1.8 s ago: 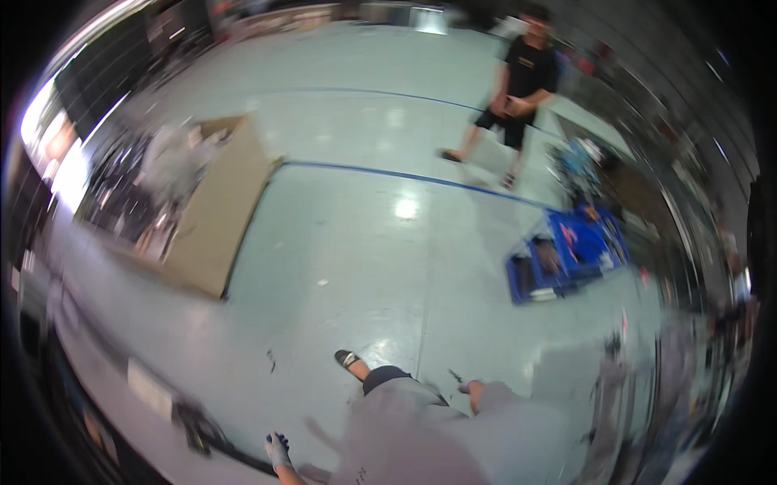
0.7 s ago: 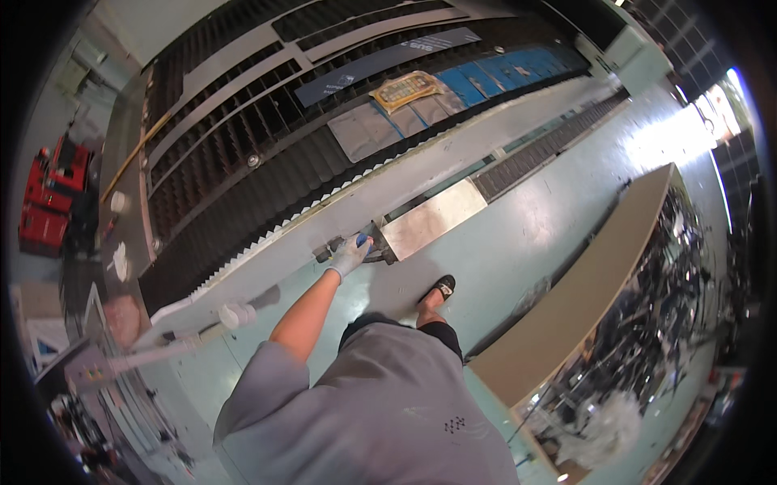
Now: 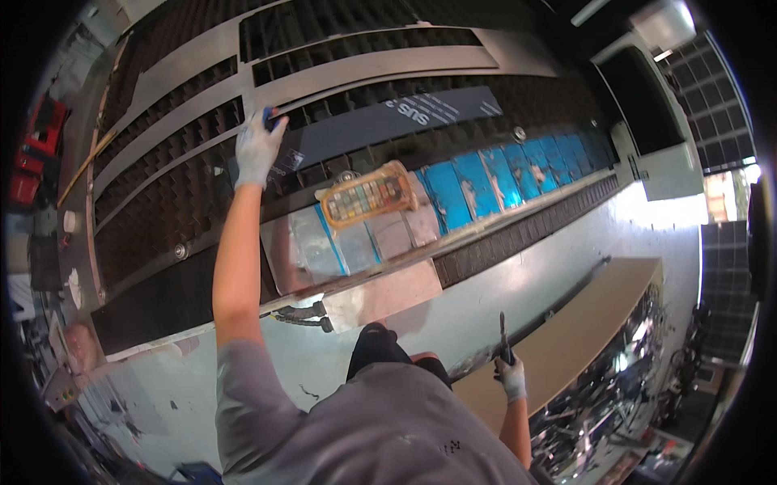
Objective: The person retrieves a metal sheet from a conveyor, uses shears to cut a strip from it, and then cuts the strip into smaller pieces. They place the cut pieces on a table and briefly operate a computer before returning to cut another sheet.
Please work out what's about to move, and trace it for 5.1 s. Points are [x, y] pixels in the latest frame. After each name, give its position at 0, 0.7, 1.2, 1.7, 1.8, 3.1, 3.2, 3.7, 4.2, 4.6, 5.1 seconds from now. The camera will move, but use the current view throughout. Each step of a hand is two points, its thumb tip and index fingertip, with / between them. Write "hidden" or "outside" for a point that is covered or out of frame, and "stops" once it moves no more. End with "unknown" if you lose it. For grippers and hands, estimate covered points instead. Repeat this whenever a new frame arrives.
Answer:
metal shears: [504, 339] [383, 144] [282, 114] [288, 116] [299, 112] [495, 152] [511, 141] [536, 98] [491, 37] [490, 54] [482, 54]
long steel strip with film backing: [370, 65] [355, 46] [355, 44] [368, 45] [365, 45] [428, 12] [449, 20] [470, 40] [473, 47] outside outside
left hand: [291, 121]/[277, 112] [265, 65]/[248, 69] [265, 45]/[244, 57] [267, 52]/[258, 64] [267, 49]/[258, 62] [306, 50]/[299, 51] [312, 79]/[310, 70] [297, 155]/[305, 145] [341, 200]/[346, 196] outside unknown
right hand: [498, 360]/[499, 357] [404, 185]/[390, 172] [279, 104]/[274, 118] [283, 97]/[277, 109] [285, 92]/[277, 109] [492, 169]/[484, 172] [508, 157]/[499, 160] [537, 119]/[547, 100] [508, 38]/[497, 30] [508, 65]/[500, 52] [496, 62]/[494, 49]

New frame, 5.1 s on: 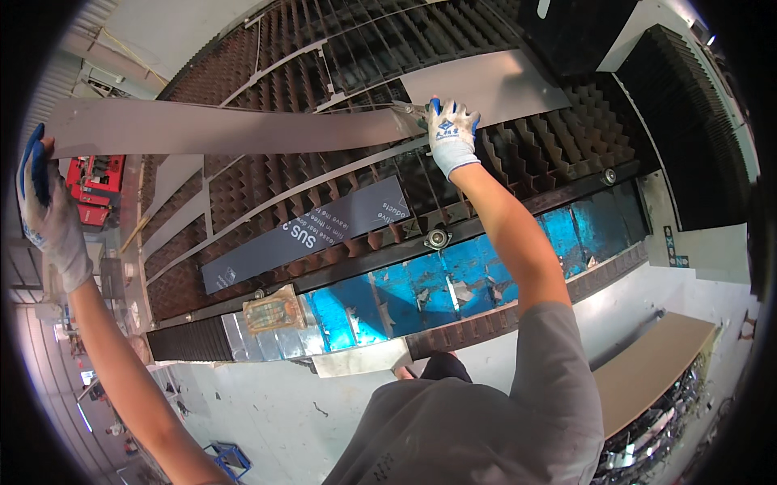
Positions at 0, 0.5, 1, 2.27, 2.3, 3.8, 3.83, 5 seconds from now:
metal shears: [419, 114] [414, 107] [499, 221] [425, 420] [425, 420] [415, 406] [413, 406] [425, 394]
long steel strip with film backing: [243, 131] [222, 148] [317, 312] [379, 430] [378, 430] [379, 407] [378, 408] [390, 396]
left hand: [51, 166]/[46, 136] [53, 220]/[45, 190] [251, 413]/[251, 419] [354, 466]/[353, 461] [353, 466]/[352, 460] [340, 428]/[352, 423] [340, 429]/[352, 424] [350, 428]/[355, 421]
right hand: [441, 120]/[439, 99] [433, 111]/[437, 102] [480, 244]/[489, 236] [411, 442]/[410, 415] [409, 441]/[408, 416] [393, 415]/[391, 404] [392, 416]/[390, 405] [401, 410]/[399, 398]

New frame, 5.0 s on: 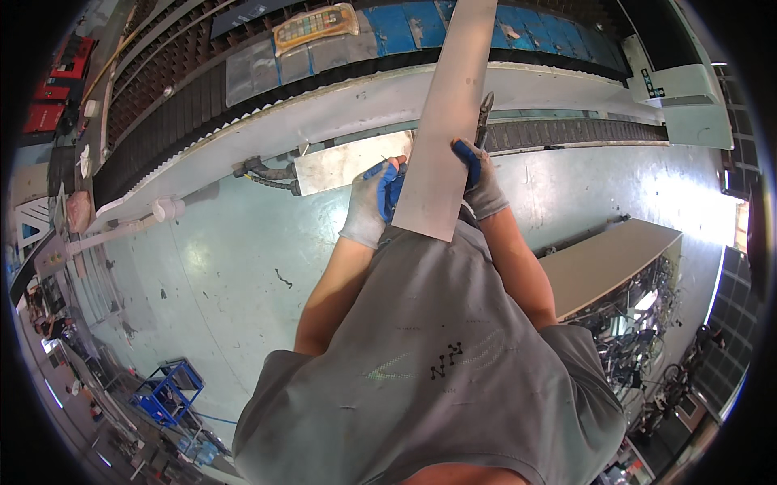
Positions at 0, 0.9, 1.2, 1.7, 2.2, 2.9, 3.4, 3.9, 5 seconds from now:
metal shears: [483, 121] [485, 123] [484, 123] [481, 120] [504, 116] [528, 148] [500, 93] [580, 129] [579, 138]
long steel strip with film backing: [452, 112] [452, 117] [452, 114] [450, 116] [464, 137] [383, 35] [328, 86] outside [546, 148]
left hand: [397, 161]/[400, 159] [418, 183]/[415, 171] [405, 169]/[407, 165] [399, 160]/[410, 160] [405, 170]/[416, 169] [321, 80]/[348, 59] [275, 56]/[321, 28] [175, 13]/outside [538, 160]/[535, 144]
right hand: [452, 151]/[445, 141] [461, 142]/[451, 141] [458, 149]/[450, 145] [466, 139]/[453, 137] [472, 153]/[463, 149] [514, 192]/[507, 158] [497, 124]/[496, 108] [571, 138]/[584, 124] [573, 158]/[559, 147]

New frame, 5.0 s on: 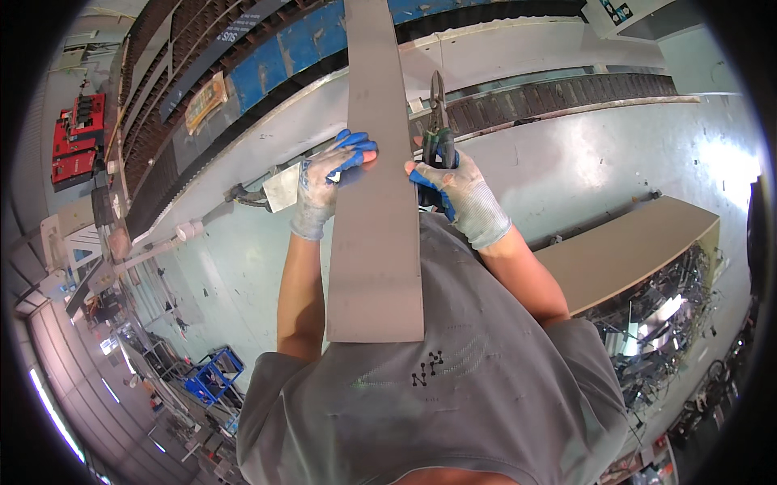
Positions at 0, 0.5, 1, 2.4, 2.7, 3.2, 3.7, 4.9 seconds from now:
metal shears: [438, 125] [442, 118] [450, 110] hidden hidden [460, 103] [403, 89] [423, 126]
long steel strip with film backing: [376, 158] [385, 162] [424, 168] [459, 200] [457, 205] [415, 172] [289, 124] [315, 43]
left hand: [366, 176]/[370, 155] [368, 158]/[375, 139] [406, 157]/[411, 145] [427, 176]/[435, 161] [428, 170]/[432, 160] [402, 163]/[406, 150] [282, 144]/[280, 118] outside
right hand: [411, 161]/[416, 145] [426, 157]/[422, 149] [462, 132]/[461, 113] [469, 213]/[469, 206] [471, 214]/[471, 214] [447, 126]/[451, 123] [389, 117]/[410, 115] [413, 157]/[422, 156]

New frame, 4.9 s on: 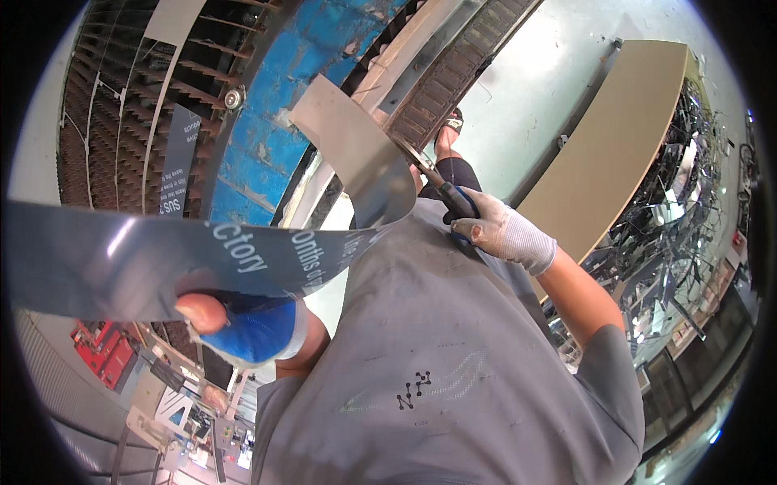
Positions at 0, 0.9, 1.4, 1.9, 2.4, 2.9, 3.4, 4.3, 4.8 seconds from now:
metal shears: [437, 182] [439, 180] [429, 169] [428, 167] [420, 149] [421, 149] [413, 147] [408, 146] [375, 91]
long steel strip with film backing: [328, 249] [344, 258] [346, 254] hidden hidden hidden [343, 256] [325, 255] [306, 248]
left hand: [164, 301]/[161, 242] [178, 332]/[165, 297] [206, 290]/[177, 285] unknown
right hand: [454, 226]/[452, 207] [456, 220]/[457, 206] [420, 201]/[431, 191] [435, 198]/[421, 181] [414, 181]/[414, 173] [418, 175]/[417, 169] [402, 171]/[399, 161] [404, 166]/[396, 161] [366, 122]/[366, 104]

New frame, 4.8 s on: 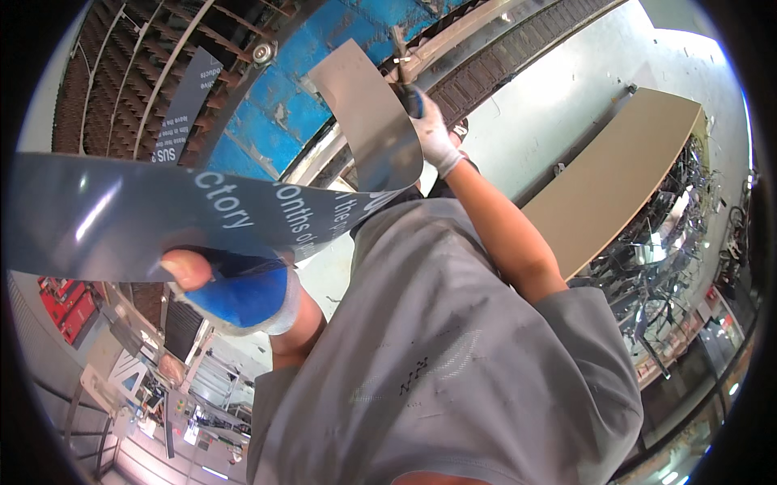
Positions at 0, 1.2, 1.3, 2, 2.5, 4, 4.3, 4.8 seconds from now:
metal shears: [406, 80] [519, 161] [552, 218] [518, 280] [330, 366] [184, 126] [172, 112] [238, 276]
long steel strip with film backing: [334, 212] [337, 282] [389, 207] [325, 321] [313, 386] [185, 159] [182, 157] [200, 273]
steel strip with dark SUS film: [182, 115] [182, 115] [182, 115] [182, 115] [182, 115] hidden hidden [201, 264]
yellow remote control in plastic wrap: [191, 230] [191, 230] [191, 230] [191, 230] [191, 230] [216, 202] [200, 249] [277, 368]
left hand: [163, 261]/[159, 198] [228, 463]/[225, 474] [179, 467]/outside [261, 361]/[264, 336] [290, 378]/[290, 381] [234, 221]/[205, 195] [224, 254]/[186, 259] [282, 359]/[278, 360]
right hand: [390, 108]/[394, 90] [495, 194]/[483, 160] [549, 229]/[553, 203] [509, 284]/[529, 276] [353, 375]/[333, 352] [197, 131]/[185, 98] [186, 130]/[179, 96] [244, 283]/[244, 275]

